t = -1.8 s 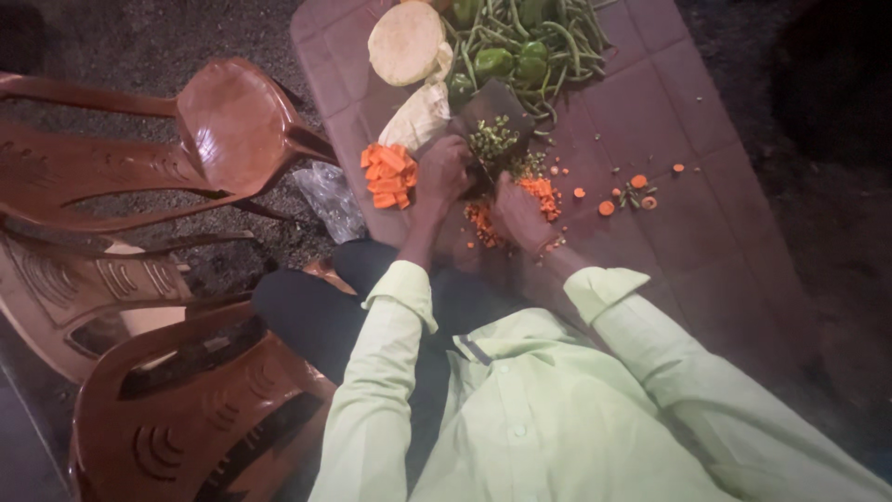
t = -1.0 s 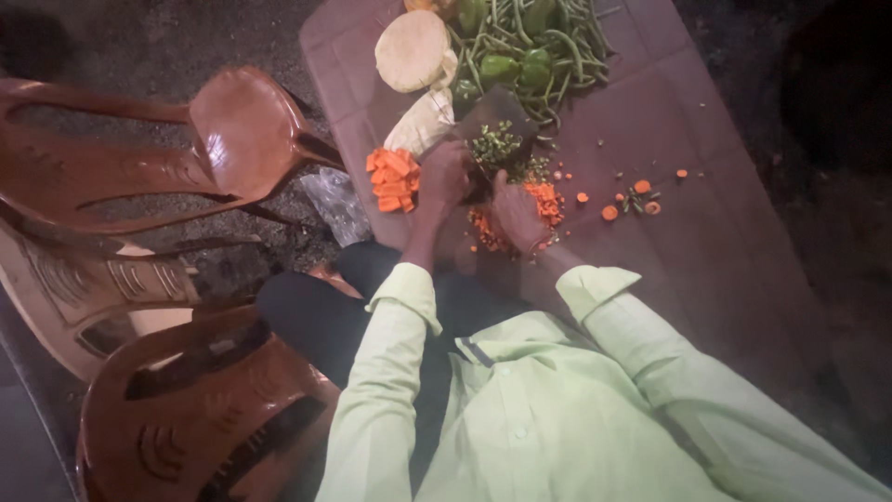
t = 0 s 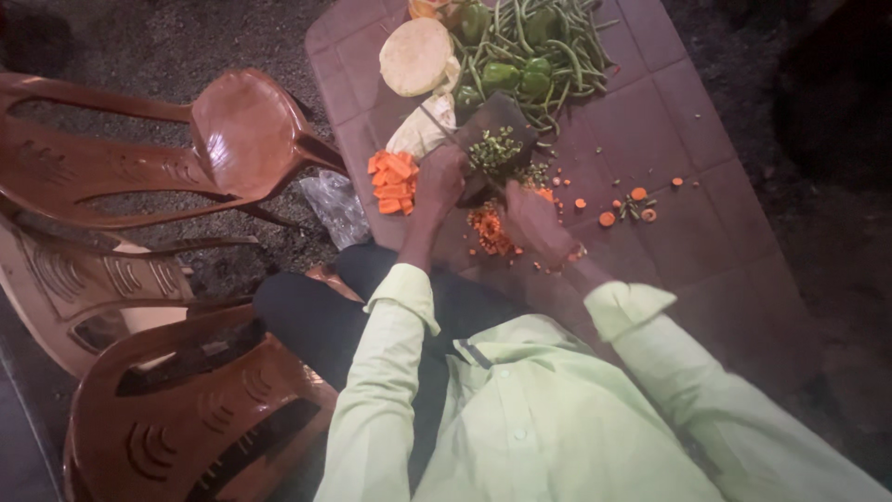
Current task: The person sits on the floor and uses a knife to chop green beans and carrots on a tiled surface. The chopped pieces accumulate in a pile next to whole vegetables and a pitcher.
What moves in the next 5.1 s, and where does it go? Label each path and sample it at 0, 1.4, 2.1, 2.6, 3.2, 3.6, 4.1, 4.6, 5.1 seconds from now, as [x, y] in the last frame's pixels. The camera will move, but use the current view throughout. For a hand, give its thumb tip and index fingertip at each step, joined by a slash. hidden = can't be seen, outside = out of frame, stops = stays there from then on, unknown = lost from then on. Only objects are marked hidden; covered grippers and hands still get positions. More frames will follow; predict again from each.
knife with red and black blade: [471, 159] [467, 160] [565, 140] [558, 139] [550, 142] [547, 153] [542, 170] [487, 167] [479, 167]
pile of chopped green beans: [493, 149] [493, 149] [505, 143] [539, 167] [526, 179] stops
left hand: [459, 166]/[463, 169] [453, 166]/[461, 165] [481, 157]/[485, 113] [508, 199]/[531, 144] [475, 216]/[472, 214] [483, 213]/[474, 215] [494, 206]/[493, 199] [472, 177]/[470, 172] [470, 174]/[472, 174]
right hand: [500, 203]/[512, 197] [486, 215]/[501, 204] [561, 211]/[586, 191] [558, 212]/[566, 198] [552, 217]/[573, 197] [552, 225]/[560, 205] [551, 233]/[571, 214] [518, 220]/[530, 213] [501, 213]/[516, 199]

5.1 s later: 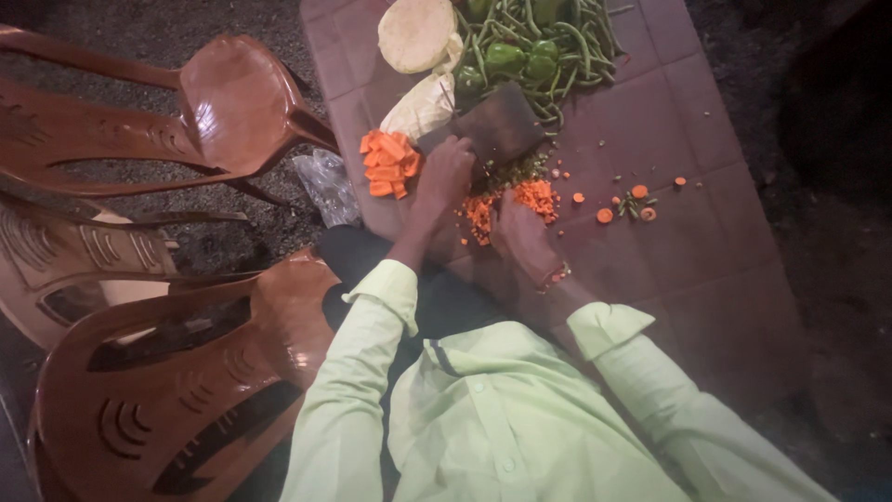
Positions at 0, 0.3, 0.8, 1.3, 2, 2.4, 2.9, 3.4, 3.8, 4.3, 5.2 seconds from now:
knife with red and black blade: [474, 162] [474, 153] [470, 149] [472, 151] [473, 158] [470, 154] [471, 164] [501, 162] [550, 129] outside [582, 45]
left hand: [464, 168]/[466, 168] [461, 166]/[467, 164] [459, 168]/[466, 165] [459, 171]/[467, 165] [458, 176]/[468, 166] [455, 172]/[465, 160] [454, 169]/[463, 150] [466, 171]/[473, 145] [484, 184]/[500, 169] [481, 177]/[477, 99] [515, 154]/[512, 91]
right hand: [493, 210]/[509, 196] [490, 193]/[501, 179] [494, 198]/[503, 175] [494, 197]/[503, 183] [496, 209]/[511, 201] [490, 207]/[508, 199] [492, 220]/[505, 210] [508, 217]/[522, 205] [545, 215]/[546, 195] [590, 67]/[602, 71] [551, 129]/[556, 134]

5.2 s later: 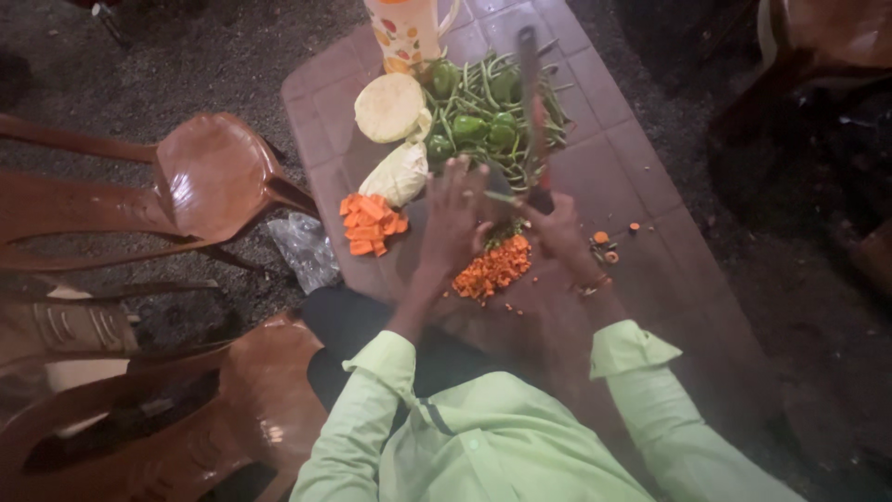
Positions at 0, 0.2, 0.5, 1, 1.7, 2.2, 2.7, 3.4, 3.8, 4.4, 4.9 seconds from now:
knife with red and black blade: [537, 137] [526, 142] [590, 167] [577, 169] [564, 188] stops
small bunch of whole green beans: [499, 198] [484, 204] [484, 207] [485, 212] [486, 219] [477, 214] [448, 217] [458, 214] [448, 216] [429, 217] [425, 219]
left hand: [487, 227]/[481, 175] [492, 220]/[494, 211] [479, 214]/[482, 208] [481, 208]/[480, 200] [484, 227]/[489, 234] [472, 218]/[468, 226] [427, 198]/[438, 194] [456, 194]/[458, 194] [446, 199]/[452, 202] [425, 200]/[432, 204] [421, 202]/[429, 206]
right hand: [517, 205]/[521, 209] [508, 218]/[509, 222] [568, 199]/[581, 195] [553, 207]/[582, 200] [496, 209]/[484, 210] [494, 211]/[496, 203] [476, 227]/[464, 230] [491, 231]/[490, 242] [600, 230]/[603, 230] [566, 234]/[580, 203] [612, 225]/[623, 209]

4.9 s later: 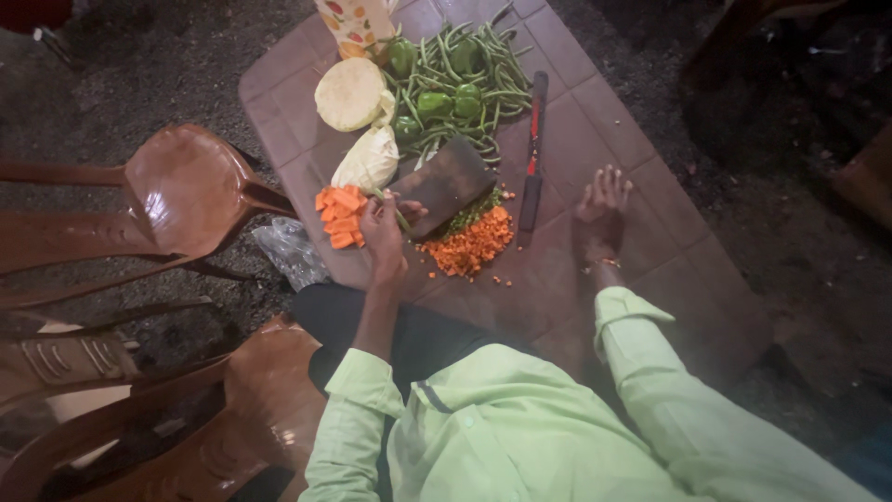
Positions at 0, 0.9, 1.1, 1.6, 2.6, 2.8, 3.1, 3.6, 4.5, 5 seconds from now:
small bunch of whole green beans: [394, 211] [405, 209] [406, 213] [408, 211] [405, 178] [431, 158] [431, 168] [403, 196] [454, 212] [426, 214]
left hand: [387, 194]/[397, 197] [401, 192]/[410, 196] [403, 194]/[411, 198] [401, 193]/[410, 196] [418, 176]/[416, 161] [442, 163]/[439, 148] [441, 179]/[438, 171] [407, 183]/[415, 181] [450, 211]/[450, 208] [420, 201]/[424, 197]
right hand: [588, 190]/[598, 172] [501, 204]/[502, 194] [500, 202]/[504, 198] [570, 189]/[577, 182] [495, 96]/[493, 76] [466, 136]/[461, 126] [450, 158]/[447, 149] [465, 170]/[455, 175] [456, 216]/[457, 216] [521, 196]/[515, 196]

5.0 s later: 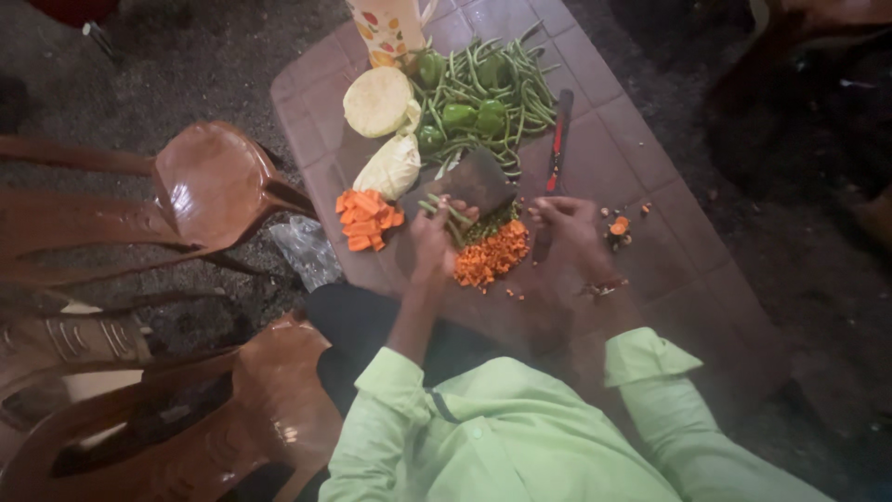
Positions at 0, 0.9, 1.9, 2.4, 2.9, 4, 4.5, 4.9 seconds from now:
small bunch of whole green beans: [447, 216] [418, 211] [414, 206] [419, 176] [387, 180] [392, 193] [405, 200] [419, 213]
left hand: [443, 203]/[447, 199] [422, 199]/[427, 198] [431, 195]/[428, 201] [432, 176]/[438, 165] [395, 180]/[399, 159] [393, 220]/[377, 176] [398, 227]/[392, 188] [406, 235]/[410, 206]
right hand: [543, 204]/[537, 204] [534, 108]/[540, 93] [552, 74]/[555, 91] [460, 140]/[459, 125] [409, 195]/[404, 176] [401, 183]/[399, 178] [435, 166]/[416, 167] [429, 195]/[421, 207]

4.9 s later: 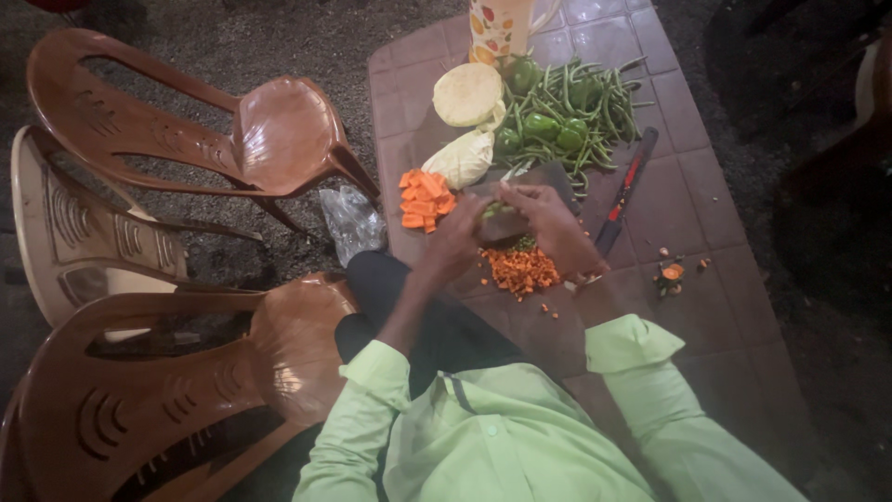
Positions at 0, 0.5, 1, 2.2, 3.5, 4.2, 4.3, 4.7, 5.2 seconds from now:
small bunch of whole green beans: [493, 208] [446, 203] [455, 196] [508, 218] [466, 223] [463, 221] [464, 220] [487, 177] [503, 152]
left hand: [474, 226]/[487, 199] [452, 201]/[460, 184] [454, 187]/[462, 178] [509, 210]/[514, 205] [477, 198]/[482, 198] [470, 194]/[483, 191] [470, 192]/[485, 187] [504, 151]/[510, 135] [515, 157]/[512, 123]
right hand: [510, 194]/[496, 203] [532, 197]/[532, 210] [483, 220]/[474, 221] [570, 242]/[565, 256] [568, 162]/[564, 157] [598, 131]/[595, 117] [608, 118]/[607, 103] [582, 116]/[580, 100] [544, 136]/[533, 123]

